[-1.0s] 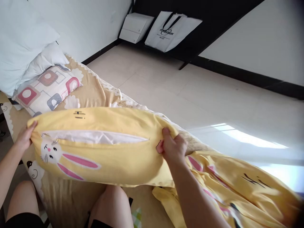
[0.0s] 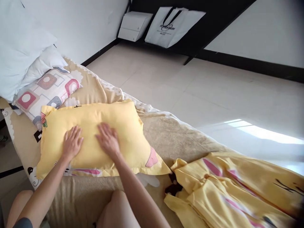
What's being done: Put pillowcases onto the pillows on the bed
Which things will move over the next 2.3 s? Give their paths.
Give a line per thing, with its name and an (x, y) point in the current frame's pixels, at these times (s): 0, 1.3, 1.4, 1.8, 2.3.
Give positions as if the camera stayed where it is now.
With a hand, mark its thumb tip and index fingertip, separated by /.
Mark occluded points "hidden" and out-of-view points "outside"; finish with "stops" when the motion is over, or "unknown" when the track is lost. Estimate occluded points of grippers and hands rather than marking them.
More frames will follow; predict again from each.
yellow pillow with rabbit-print pillowcase: (93, 139) (95, 130) (95, 129) (95, 128) (99, 136)
left hand: (80, 139)/(79, 129) (67, 118)/(65, 113) (68, 118)/(65, 113) (69, 116)/(66, 111) (71, 116)/(68, 110)
right hand: (99, 135)/(100, 126) (115, 119)/(117, 111) (115, 119)/(117, 111) (115, 117)/(117, 112) (114, 114)/(116, 110)

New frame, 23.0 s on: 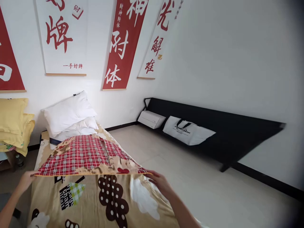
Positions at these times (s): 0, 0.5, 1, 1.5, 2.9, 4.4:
red plaid pillowcase with puppy print: (90, 158) (88, 184) stops
left hand: (38, 176)/(40, 174) (30, 211)/(35, 210) (66, 197)/(65, 187) (75, 186)/(75, 175) (59, 183)/(57, 173) (101, 188)/(102, 178)
right hand: (146, 173)/(143, 171) (141, 209)/(140, 209) (84, 196)/(83, 185) (104, 209)/(104, 195) (105, 207)/(106, 193) (117, 201)/(114, 192)

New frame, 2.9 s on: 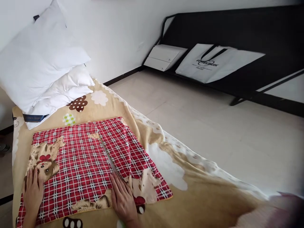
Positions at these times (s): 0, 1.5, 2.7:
left hand: (43, 177)/(37, 166) (103, 166)/(103, 154) (104, 167)/(103, 154)
right hand: (111, 189)/(110, 176) (127, 183)/(122, 171) (89, 129)/(89, 123)

